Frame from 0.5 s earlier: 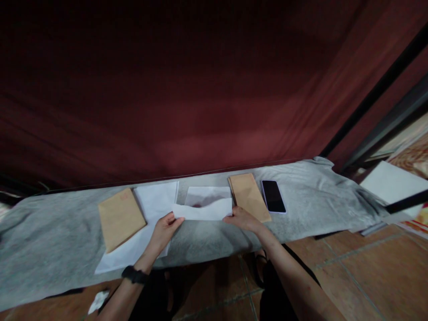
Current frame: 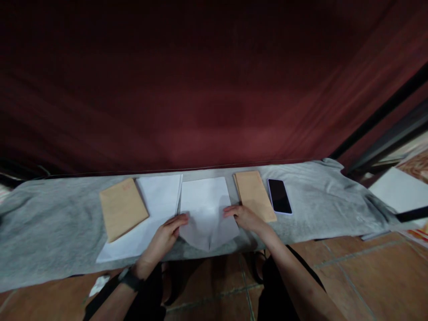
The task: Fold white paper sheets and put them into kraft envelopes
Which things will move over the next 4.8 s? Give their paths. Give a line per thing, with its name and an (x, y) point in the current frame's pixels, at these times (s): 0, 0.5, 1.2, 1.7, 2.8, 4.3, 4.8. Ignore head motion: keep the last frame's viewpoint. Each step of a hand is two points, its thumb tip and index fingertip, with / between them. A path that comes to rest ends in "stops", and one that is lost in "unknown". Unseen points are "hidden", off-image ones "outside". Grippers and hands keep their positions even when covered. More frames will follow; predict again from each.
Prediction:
white paper sheet: (208, 213) (205, 201) (206, 197) stops
left hand: (179, 232)/(188, 225) (188, 211)/(187, 211) (185, 200)/(185, 203) (186, 196)/(184, 196) (204, 196)/(203, 186) (201, 194)/(202, 184) (199, 192)/(195, 182)
right hand: (234, 217)/(221, 218) (229, 210)/(231, 217) (226, 198)/(229, 198) (226, 195)/(231, 192) (210, 201)/(211, 189) (204, 192)/(205, 184) (210, 190)/(216, 181)

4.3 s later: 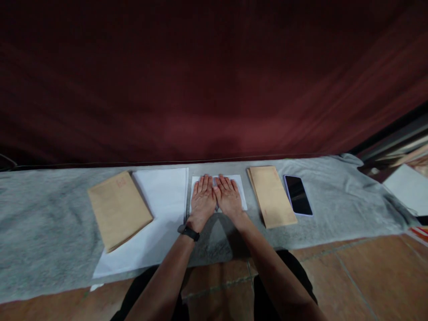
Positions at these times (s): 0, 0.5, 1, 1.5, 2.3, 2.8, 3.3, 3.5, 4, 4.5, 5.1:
left hand: (212, 191)/(211, 179) (210, 189)/(204, 177) (207, 190)/(201, 178) (219, 202)/(219, 186) (215, 196)/(209, 183) (211, 194)/(204, 181) (220, 205)/(220, 191) (218, 202)/(215, 187) (212, 194)/(204, 181) (220, 192)/(217, 180) (214, 189)/(213, 178)
right hand: (215, 189)/(216, 179) (222, 187)/(227, 175) (228, 189)/(236, 177) (220, 200)/(220, 187) (228, 201)/(232, 186) (235, 200)/(238, 186) (222, 208)/(222, 194) (224, 208)/(226, 193) (231, 203)/(236, 188) (226, 193)/(226, 182) (219, 189)/(221, 178)

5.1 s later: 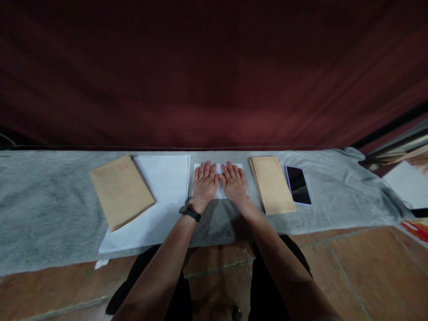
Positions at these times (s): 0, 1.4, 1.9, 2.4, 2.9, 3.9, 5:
white paper sheet: (219, 181) (218, 181) (219, 181) (220, 180) (221, 180) (219, 181) (214, 162)
left hand: (215, 177)/(214, 166) (221, 183)/(215, 170) (225, 187)/(219, 173) (217, 181)/(208, 167) (218, 180)/(210, 167) (226, 187)/(218, 173) (211, 170)/(218, 169)
right hand: (220, 177)/(223, 166) (224, 192)/(223, 178) (229, 190)/(232, 177) (237, 190)/(240, 177) (234, 193)/(234, 179) (241, 185)/(241, 183) (243, 176)/(239, 172)

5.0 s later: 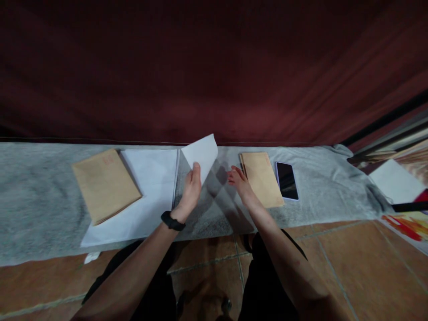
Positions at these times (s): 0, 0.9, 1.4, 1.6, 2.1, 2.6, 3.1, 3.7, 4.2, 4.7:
white paper sheet: (201, 157) (211, 175) (213, 178) stops
left hand: (198, 164)/(206, 164) (188, 169)/(184, 161) (193, 180)/(191, 168) (193, 181)/(193, 170) (192, 181)/(192, 171) (204, 183)/(203, 171) (219, 185)/(216, 171) (205, 174)/(198, 162) (214, 178)/(214, 168) (211, 178)/(213, 166)

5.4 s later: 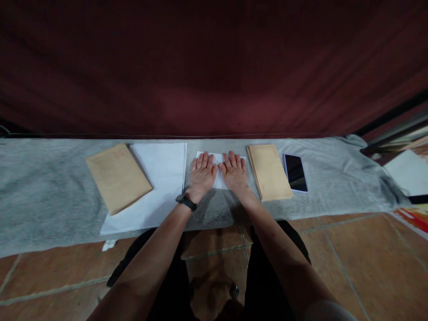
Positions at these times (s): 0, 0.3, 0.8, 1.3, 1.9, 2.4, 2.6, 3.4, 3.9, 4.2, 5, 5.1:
white paper sheet: (220, 171) (219, 171) (219, 171) (221, 172) (220, 170) (219, 171) (220, 171) (219, 170) (221, 171) (220, 171) (217, 162) (215, 162)
left hand: (215, 167)/(212, 156) (213, 166)/(205, 155) (213, 166)/(205, 155) (210, 168)/(204, 156) (223, 187)/(224, 172) (220, 188)/(216, 173) (217, 188)/(211, 172) (220, 188)/(221, 175) (212, 181)/(207, 167) (209, 176)/(202, 164) (203, 166)/(201, 160) (203, 167)/(200, 162)
right hand: (221, 165)/(225, 155) (223, 167)/(233, 156) (226, 178)/(237, 165) (233, 183)/(239, 169) (226, 187)/(225, 172) (227, 192)/(231, 175) (229, 192)/(235, 175) (221, 193)/(222, 179) (228, 189)/(233, 173) (229, 188)/(235, 172) (223, 187)/(228, 164) (219, 192)/(221, 167)

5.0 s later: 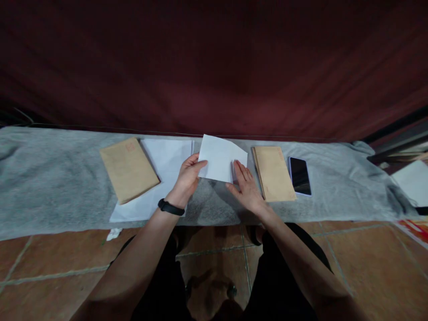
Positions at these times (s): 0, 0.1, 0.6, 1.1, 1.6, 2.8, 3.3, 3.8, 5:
white paper sheet: (223, 160) (221, 159) (232, 151) (226, 165) (229, 176) (222, 174) (224, 169) (224, 176) (223, 177)
left hand: (210, 162)/(208, 157) (210, 163)/(207, 158) (204, 154)/(206, 147) (214, 164)/(208, 159) (215, 171)/(216, 162) (208, 173)/(208, 161) (214, 185)/(217, 176) (215, 192)/(216, 191) (210, 184)/(213, 180)
right hand: (228, 185)/(234, 163) (223, 189)/(227, 165) (242, 165)/(238, 163) (245, 169)/(240, 165) (246, 176)/(243, 170) (238, 192)/(229, 180) (238, 190)/(232, 184) (241, 191)/(240, 190) (240, 178)/(240, 184)

